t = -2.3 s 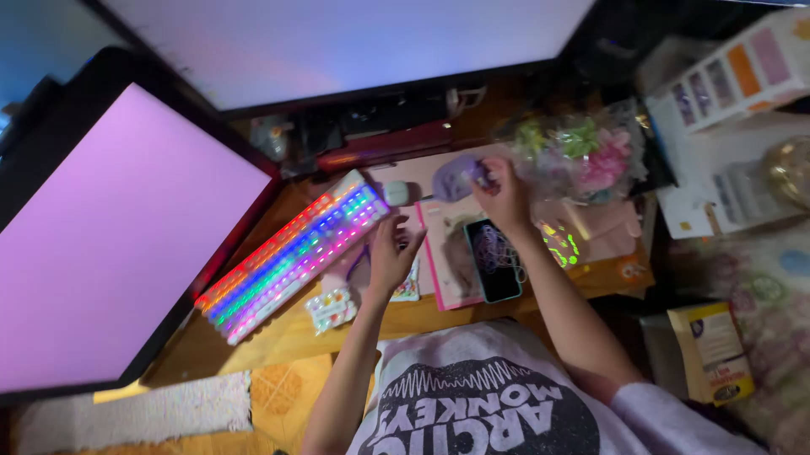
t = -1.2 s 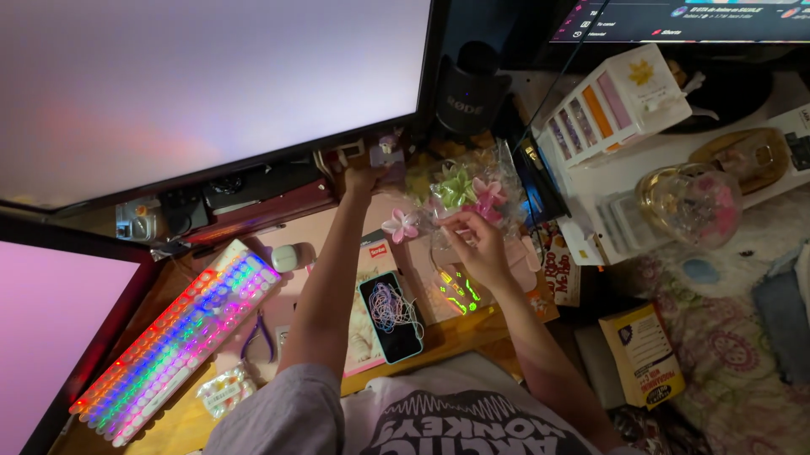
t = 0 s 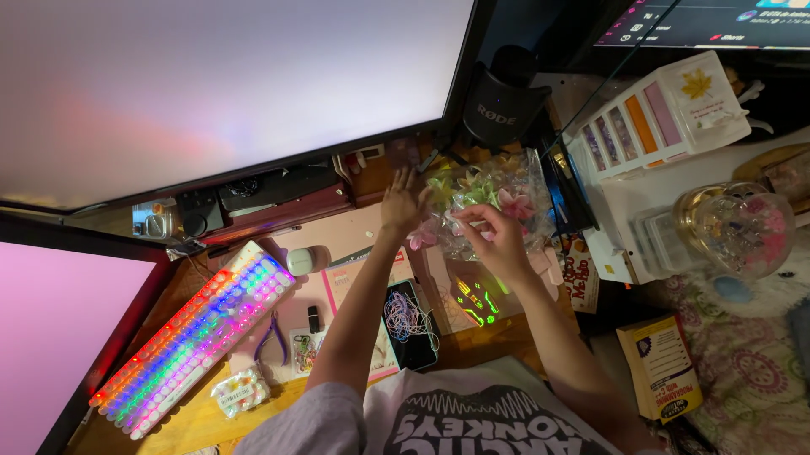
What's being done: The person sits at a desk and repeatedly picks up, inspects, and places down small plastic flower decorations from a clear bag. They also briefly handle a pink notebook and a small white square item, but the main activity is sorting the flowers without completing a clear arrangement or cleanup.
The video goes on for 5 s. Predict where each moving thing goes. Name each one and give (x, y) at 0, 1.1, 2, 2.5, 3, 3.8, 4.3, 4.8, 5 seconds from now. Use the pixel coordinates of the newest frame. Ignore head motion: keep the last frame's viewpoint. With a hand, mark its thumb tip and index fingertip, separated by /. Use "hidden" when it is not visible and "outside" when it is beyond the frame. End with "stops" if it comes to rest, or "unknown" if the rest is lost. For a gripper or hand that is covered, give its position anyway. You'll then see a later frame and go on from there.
small clear bag with hot pink flower: (497, 206) (497, 206) (487, 207) (482, 219) (444, 272) (357, 348) (370, 358) (380, 358) (380, 351)
green plastic flower: (476, 197) (476, 197) (470, 188) (464, 207) (414, 294) (348, 378) (361, 384) (370, 377) (380, 371)
light pink plastic flower: hidden hidden hidden hidden (429, 255) (349, 328) (353, 336) (363, 328) (368, 317)
left hand: (433, 188)/(414, 170) (438, 185)/(406, 171) (462, 214)/(441, 179) (476, 224)/(452, 202) (437, 295)/(426, 270) (343, 354)/(339, 348) (365, 358)/(353, 359) (352, 337)/(367, 343) (362, 334)/(372, 347)
right hand: (457, 225)/(457, 217) (456, 246)/(454, 237) (533, 225)/(566, 223) (496, 235)/(522, 216) (457, 286)/(509, 221) (382, 372)/(384, 298) (392, 372)/(389, 325) (404, 366)/(396, 329) (388, 353)/(397, 330)

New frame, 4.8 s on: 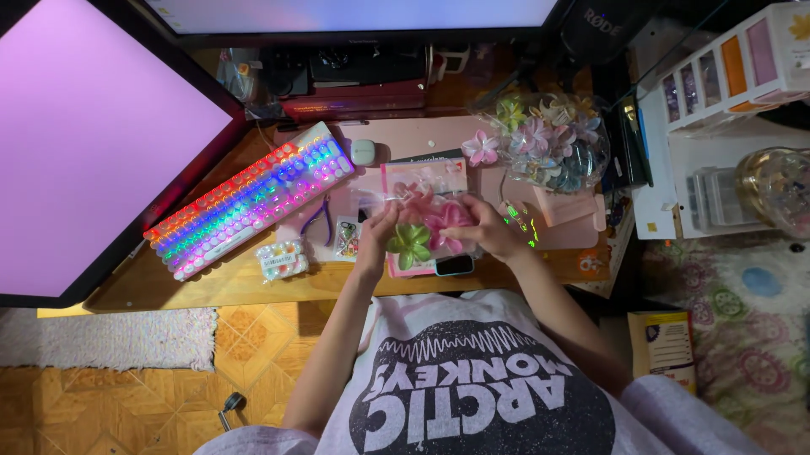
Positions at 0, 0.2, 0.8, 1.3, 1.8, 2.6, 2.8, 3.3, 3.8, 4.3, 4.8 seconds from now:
large clear bag of multicolored flowers: (551, 142) (551, 142) (551, 142) (551, 142) (565, 153) (564, 162) (511, 173) (407, 212) (368, 228) (357, 242) (363, 246)
green plastic flower: (409, 243) (418, 242) (399, 237) hidden hidden (417, 224) hidden hidden hidden hidden hidden
left hand: (403, 201)/(411, 216) (409, 205)/(412, 225) (403, 232)/(395, 221) (460, 199)/(429, 141) (541, 150)/(513, 150) (535, 187)/(520, 170) (453, 185)/(436, 187) (356, 207)/(342, 194) (269, 223)/(299, 203) (252, 212)/(290, 205) (300, 182)/(318, 182)
right hand: (443, 240)/(443, 208) (432, 224)/(444, 209) (487, 196)/(482, 190) (583, 180)/(609, 164) (620, 163)/(645, 179) (609, 179)/(609, 163) (563, 193)/(566, 190) (457, 200)/(460, 173) (441, 214)/(456, 166) (415, 243)/(430, 158) (423, 249)/(423, 240)

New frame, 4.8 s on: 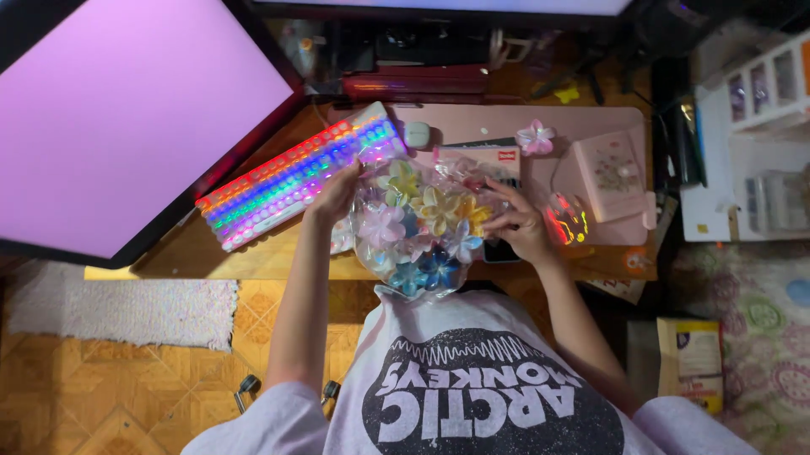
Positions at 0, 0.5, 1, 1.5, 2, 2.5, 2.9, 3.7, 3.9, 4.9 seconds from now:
small clear bag with hot pink flower: (461, 172) (461, 172) (461, 172) (461, 172) (461, 172) (461, 172) (483, 201) (484, 203) (481, 200) (481, 191)
large clear bag of multicolored flowers: (418, 227) (435, 209) (427, 206) (430, 203) (431, 204) (431, 203) (430, 203) (423, 203) (419, 208) (412, 201)
left hand: (358, 161)/(372, 163) (437, 138)/(434, 149) (462, 238)/(449, 216) (452, 244)/(447, 211) (457, 244)/(442, 190) (449, 245)/(434, 197) (448, 247)/(434, 199) (418, 243)/(413, 208) (410, 244)/(408, 210) (403, 237)/(397, 205)
right hand: (481, 233)/(482, 224) (501, 225)/(504, 226) (488, 215)/(493, 216) (468, 244)/(472, 219) (475, 210)/(482, 218) (485, 199)/(494, 186) (450, 191)/(460, 192) (473, 205)/(469, 167) (455, 200)/(466, 160) (510, 139)/(509, 148)

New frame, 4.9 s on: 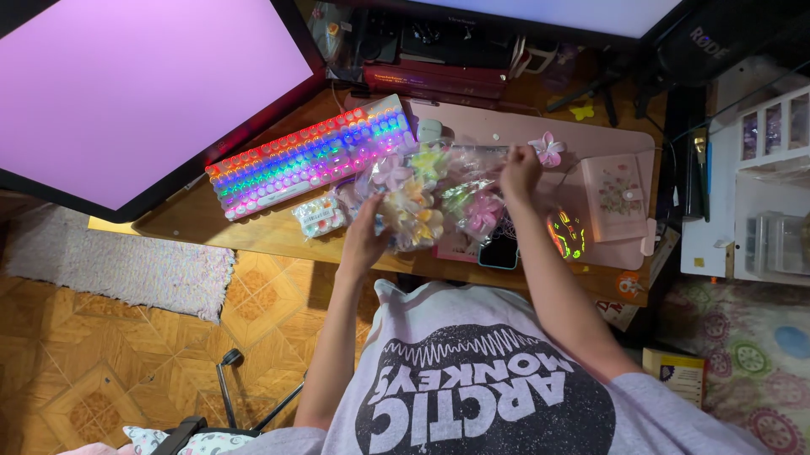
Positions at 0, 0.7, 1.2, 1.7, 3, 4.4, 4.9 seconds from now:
small clear bag with hot pink flower: (475, 196) (470, 193) (472, 193) (545, 152) (434, 195) (426, 196) (423, 200)
large clear bag of multicolored flowers: (402, 196) (408, 195) (411, 194) (432, 194) (407, 221) stops
green plastic flower: (458, 196) (444, 195) (450, 191) (508, 140) (409, 175) (399, 175) (400, 178)
light pink plastic flower: hidden hidden hidden (554, 130) (443, 191) (439, 192) (456, 189)
left hand: (390, 231)/(387, 198) (387, 228)/(391, 195) (394, 214)/(391, 192) (458, 218)/(429, 149) (421, 201)/(412, 177) (415, 200)/(396, 171) (415, 202)/(395, 172)
right hand: (510, 147)/(507, 156) (487, 201)/(505, 161) (500, 166)/(501, 164) (596, 143)/(602, 153) (486, 173)/(488, 185) (473, 172)/(471, 173) (473, 189)/(478, 169)

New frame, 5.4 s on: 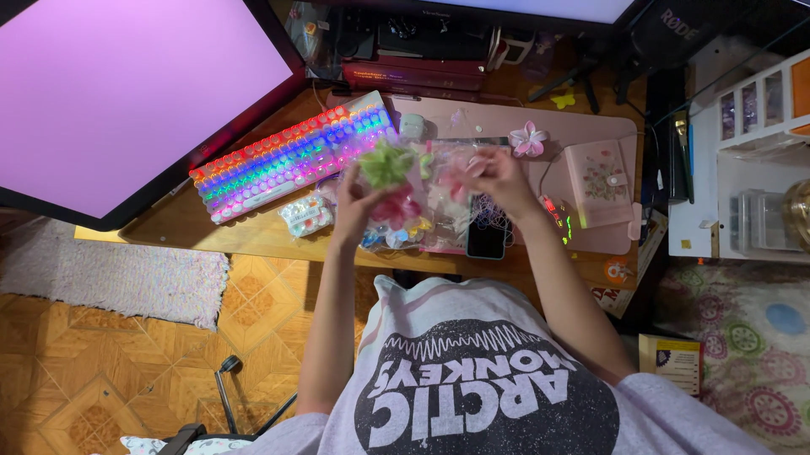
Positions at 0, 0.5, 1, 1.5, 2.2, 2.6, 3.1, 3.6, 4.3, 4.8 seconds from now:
small clear bag with hot pink flower: (395, 192) (327, 162) (331, 174) (335, 176) (344, 174) (357, 180) (396, 198) (411, 217) (411, 214) (351, 196)
green plastic flower: (385, 166) (285, 164) (292, 173) (295, 177) (308, 173) (324, 173) (372, 175) (409, 190) (433, 183) (476, 162)
light pink plastic flower: (461, 178) (471, 193) (441, 201) (436, 199) (431, 200) (431, 208) hidden hidden hidden (426, 207)
left hand: (391, 194)/(373, 166) (300, 166)/(293, 155) (308, 185)/(288, 171) (312, 193)/(289, 179) (324, 187)/(301, 172) (339, 187)/(317, 169) (384, 193)/(370, 169) (383, 178)/(392, 178) (376, 178)/(398, 178) (288, 187)/(313, 174)
right hand: (456, 175)/(469, 159) (466, 183)/(478, 180) (443, 203)/(450, 187) (434, 205)/(435, 188) (443, 200)/(442, 188) (441, 207)/(440, 197) (464, 161)/(464, 146) (436, 225)/(431, 186) (452, 192)/(450, 193) (494, 149)/(487, 154)

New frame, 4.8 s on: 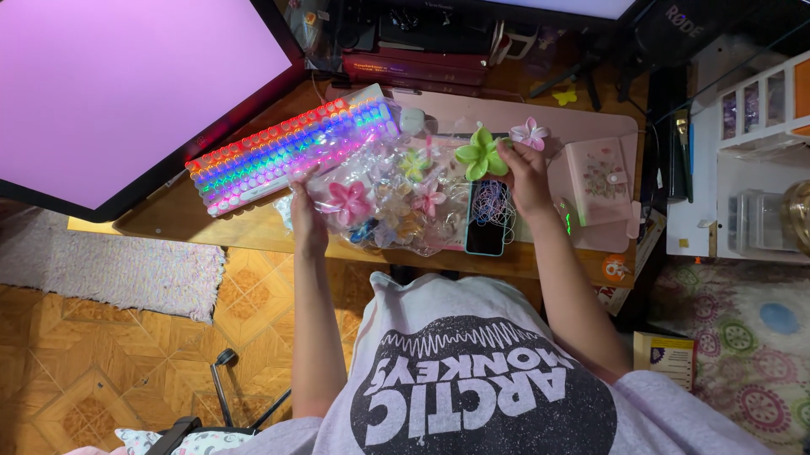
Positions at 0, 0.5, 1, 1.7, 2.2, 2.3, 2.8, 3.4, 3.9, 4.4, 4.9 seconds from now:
small clear bag with hot pink flower: (354, 187) (345, 186) (349, 182) (351, 183) (350, 179) (350, 177) (350, 177) (346, 179) (343, 177) (323, 190) (320, 193)
green plastic flower: (481, 154) (504, 127) (473, 170) (465, 187) (461, 176) (457, 173) (455, 161) (465, 161) (463, 189) (432, 162) (409, 164)
left hand: (291, 176)/(316, 164) (282, 182)/(302, 165) (290, 176)/(311, 164) (294, 175)/(318, 166) (291, 172)/(316, 163) (292, 173)/(318, 163) (291, 173)/(316, 165) (289, 178)/(313, 168) (282, 182)/(304, 169) (263, 199)/(284, 183) (259, 201)/(281, 185)
right hand: (500, 142)/(492, 146) (496, 145)/(516, 142) (482, 155)/(492, 150) (470, 168)/(476, 168) (479, 176)/(479, 171) (474, 175)/(474, 168) (462, 177)/(471, 165) (480, 170)/(482, 158) (471, 191)/(477, 182) (438, 163)/(444, 155) (415, 173)/(420, 159)

